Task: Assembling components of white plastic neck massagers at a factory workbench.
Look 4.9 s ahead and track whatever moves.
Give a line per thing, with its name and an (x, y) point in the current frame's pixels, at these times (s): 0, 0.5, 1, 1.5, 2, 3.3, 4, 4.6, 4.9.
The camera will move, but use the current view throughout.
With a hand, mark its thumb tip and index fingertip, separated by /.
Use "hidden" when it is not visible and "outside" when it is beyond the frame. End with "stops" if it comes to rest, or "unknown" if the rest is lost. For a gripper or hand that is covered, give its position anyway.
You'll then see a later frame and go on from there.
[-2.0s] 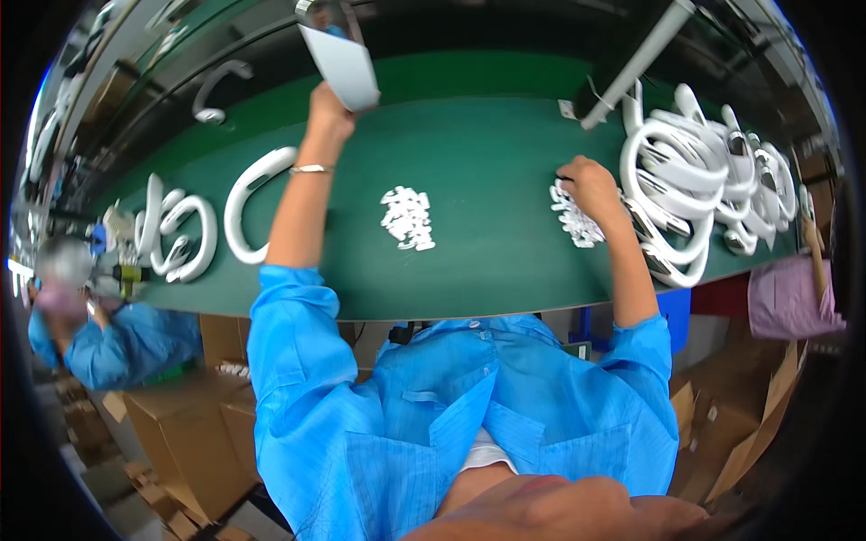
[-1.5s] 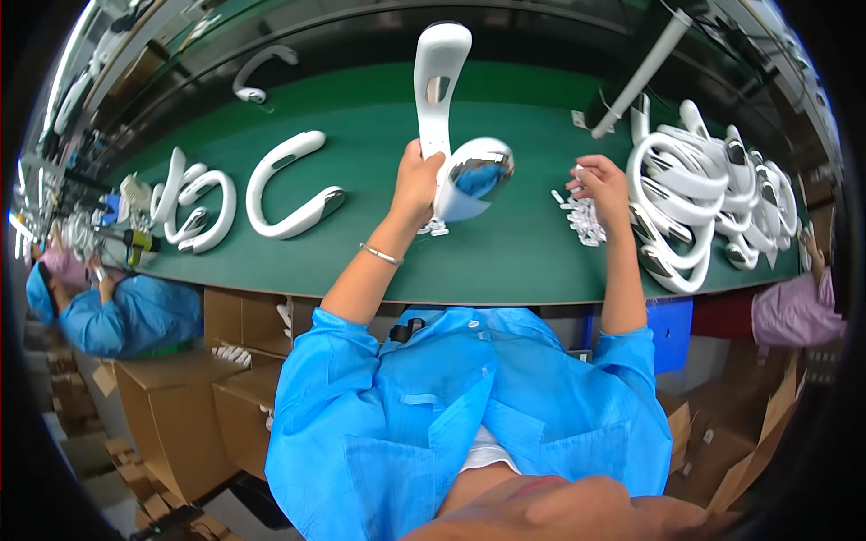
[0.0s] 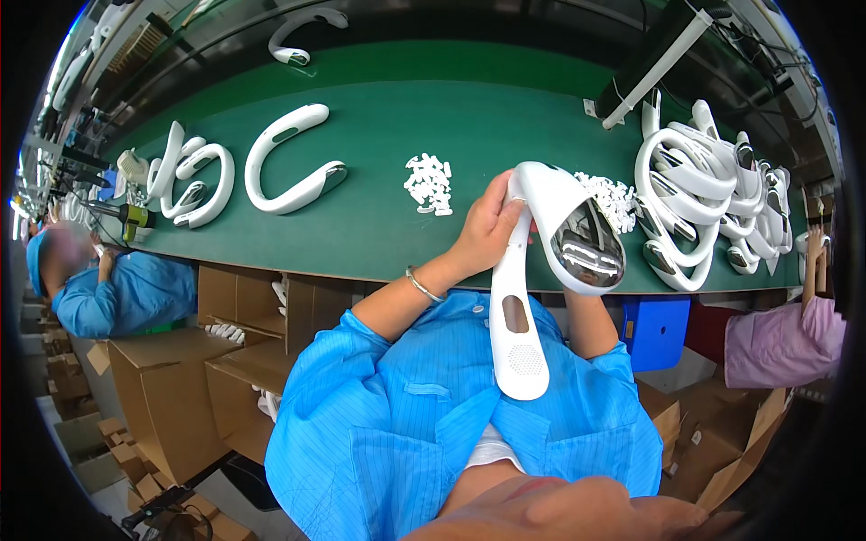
white U-shaped neck massager: (528, 203) (497, 181) (402, 174) (453, 169) (478, 155) (481, 163) (805, 221) (803, 231) hidden
white U-shaped neck massager: (286, 32) (286, 32) (286, 32) (286, 32) (286, 32) (286, 32) (286, 32) (449, 10) (450, 7)
small white plastic cap: hidden hidden (455, 159) (477, 177) (470, 196) hidden hidden hidden hidden
left hand: (523, 203)/(525, 170) (497, 208)/(500, 197) (416, 198)/(421, 189) (469, 200)/(470, 178) (476, 215)/(477, 177) (473, 164)/(476, 153) (436, 32)/(431, 25) (416, 23)/(397, 20) (412, 19)/(403, 19)
right hand: (538, 208)/(540, 182) (507, 173)/(497, 169) (461, 172)/(458, 164) (483, 176)/(474, 166) (484, 202)/(476, 198) (503, 206)/(491, 194) (797, 224)/(791, 228) (798, 244)/(801, 254) (731, 212)/(733, 196)

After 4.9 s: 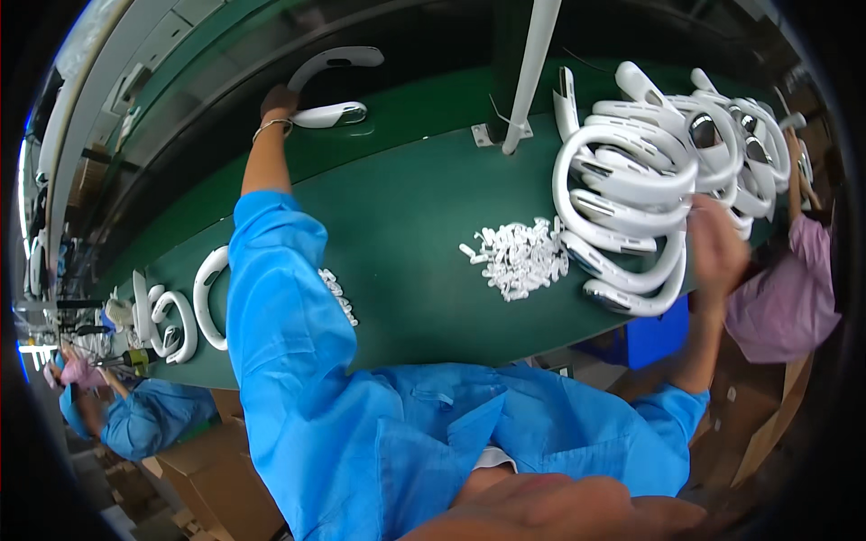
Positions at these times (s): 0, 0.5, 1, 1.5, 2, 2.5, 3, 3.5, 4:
white U-shaped neck massager: (298, 89) (241, 228) (236, 416) (289, 450) (292, 444) (279, 464) (274, 424) (265, 378) (246, 386)
small white plastic cap: hidden hidden (518, 199) (402, 277) (401, 285) hidden hidden hidden hidden
left hand: (294, 94)/(287, 96) (299, 184)/(305, 164) (350, 259)/(363, 233) (402, 278)/(403, 253) (405, 297)/(399, 263) (382, 312)/(396, 289) (384, 328)/(401, 309) (299, 330)/(308, 308) (345, 312)/(337, 283)
right hand: (700, 218)/(698, 197) (553, 208)/(550, 205) (522, 202)/(521, 190) (412, 282)/(409, 267) (414, 291)/(413, 275) (400, 314)/(397, 286) (381, 268)/(373, 253) (361, 282)/(355, 278) (365, 291)/(361, 282)

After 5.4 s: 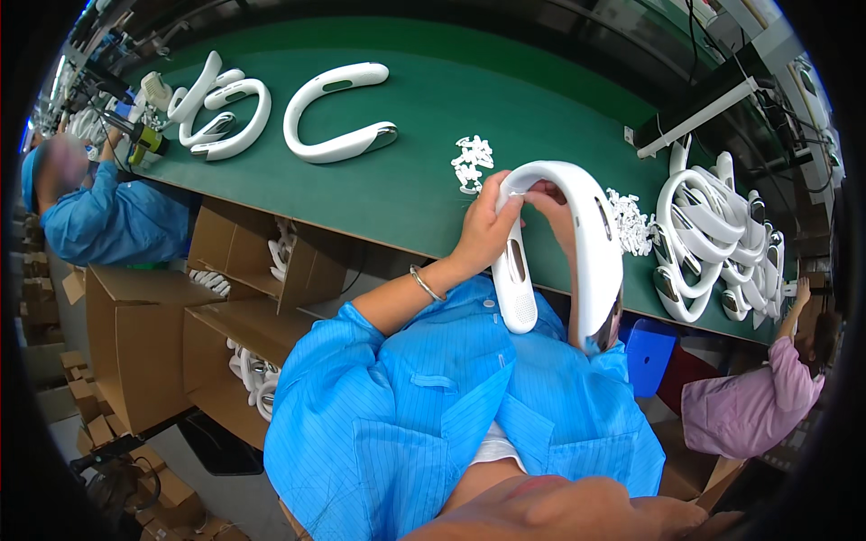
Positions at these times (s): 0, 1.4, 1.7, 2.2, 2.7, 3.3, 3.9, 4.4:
white U-shaped neck massager: (541, 176) (741, 227) (804, 276) (773, 263) (783, 253) hidden hidden hidden
white U-shaped neck massager: (294, 116) (294, 116) (294, 116) (294, 116) (291, 112) (306, 123) (395, 92) (440, 134)
small white plastic cap: hidden hidden hidden hidden hidden (479, 139) (485, 143) (490, 161)
left hand: (518, 199)/(515, 174) (691, 187)/(685, 159) (565, 98)/(556, 90) (351, 90)/(350, 96) (298, 112)/(282, 106) (314, 113)/(303, 110) (386, 104)/(392, 104) (440, 129)/(445, 124)
right hand: (528, 197)/(534, 179) (736, 266)/(724, 241) (798, 278)/(792, 281) (767, 276)/(765, 284) (779, 252)/(783, 243) (496, 149)/(484, 140) (496, 147)/(494, 142) (501, 160)/(495, 157)

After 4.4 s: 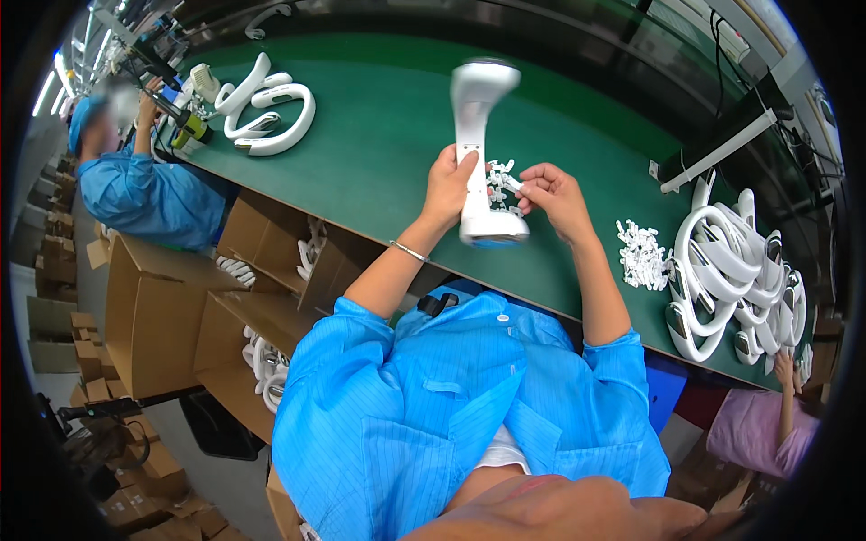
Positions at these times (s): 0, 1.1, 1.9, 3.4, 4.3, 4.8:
white U-shaped neck massager: (471, 156) (534, 209) (553, 208) (556, 216) (561, 228) (557, 227)
small white plastic cap: hidden hidden (628, 224) (560, 211) (569, 224) (561, 223)
left hand: (471, 150)/(476, 146) (532, 204)/(525, 175) (544, 223)/(545, 184) (557, 221)/(564, 194) (560, 218)/(571, 202) (547, 205)/(565, 205)
right hand: (525, 185)/(521, 182) (523, 239)/(544, 203) (633, 225)/(642, 223) (569, 221)/(569, 213) (572, 234)/(581, 220) (568, 237)/(572, 229)

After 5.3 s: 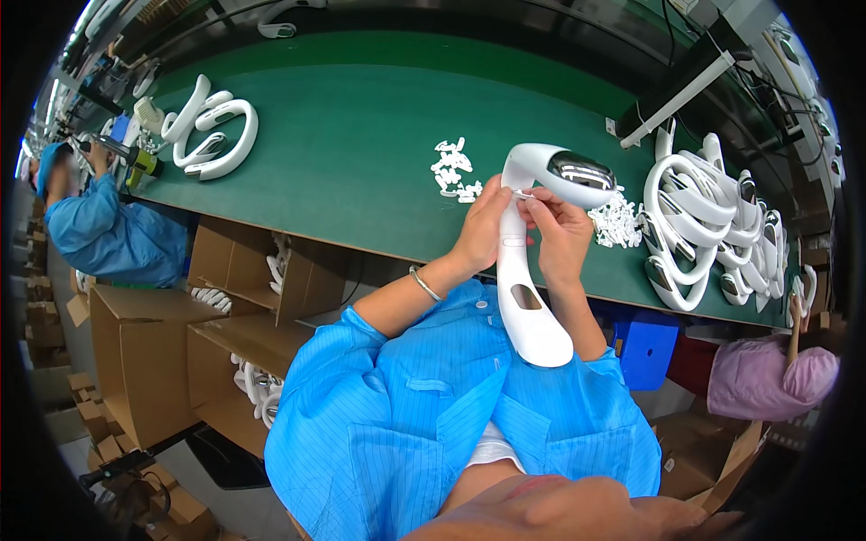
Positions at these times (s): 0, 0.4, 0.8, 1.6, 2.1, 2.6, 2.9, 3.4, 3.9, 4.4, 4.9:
white U-shaped neck massager: (513, 203) (519, 211) (518, 214) (559, 191) (797, 253) (773, 271) hidden hidden hidden hidden hidden
white U-shaped neck massager: (271, 18) (271, 18) (271, 18) (271, 18) (271, 18) (271, 18) (271, 18) outside outside (441, 4) (529, 154)
small white plastic cap: hidden hidden hidden hidden hidden hidden hidden hidden hidden (572, 130) (528, 153)
left hand: (504, 188)/(522, 179) (515, 209)/(523, 181) (512, 199)/(524, 182) (569, 161)/(572, 160) (595, 115)/(590, 106) (387, 74)/(385, 74) (347, 34)/(336, 33) (335, 8)/(325, 7) (366, 22)/(360, 24) (461, 76)/(463, 77) (525, 165)/(521, 136)
right hand: (532, 203)/(533, 189) (520, 223)/(532, 200) (535, 208)/(539, 197) (559, 241)/(543, 220) (789, 267)/(787, 268) (770, 281)/(773, 284) unknown

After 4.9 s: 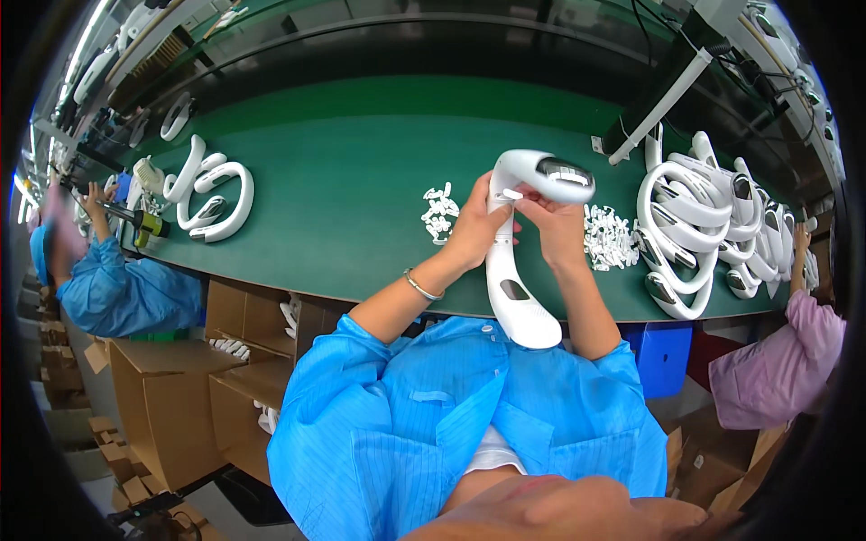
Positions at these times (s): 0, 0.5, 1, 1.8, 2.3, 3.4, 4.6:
white U-shaped neck massager: (503, 210) (502, 212) (504, 225) (512, 235) (498, 230) (450, 202) (490, 194)
small white plastic cap: (511, 195) (517, 211) (507, 214) hidden hidden hidden hidden
small white plastic cap: hidden hidden hidden hidden hidden (503, 191) (492, 216)
left hand: (511, 206)/(505, 176) (509, 215)/(505, 190) (514, 219)/(509, 195) (510, 220)/(514, 204) (502, 212)/(504, 201) (468, 223)/(469, 206) (503, 235)/(498, 202)
right hand: (523, 201)/(524, 183) (521, 221)/(519, 199) (521, 217)/(518, 209) (521, 230)/(530, 210) (508, 216)/(509, 196) (503, 189)/(498, 185) (507, 219)/(499, 214)

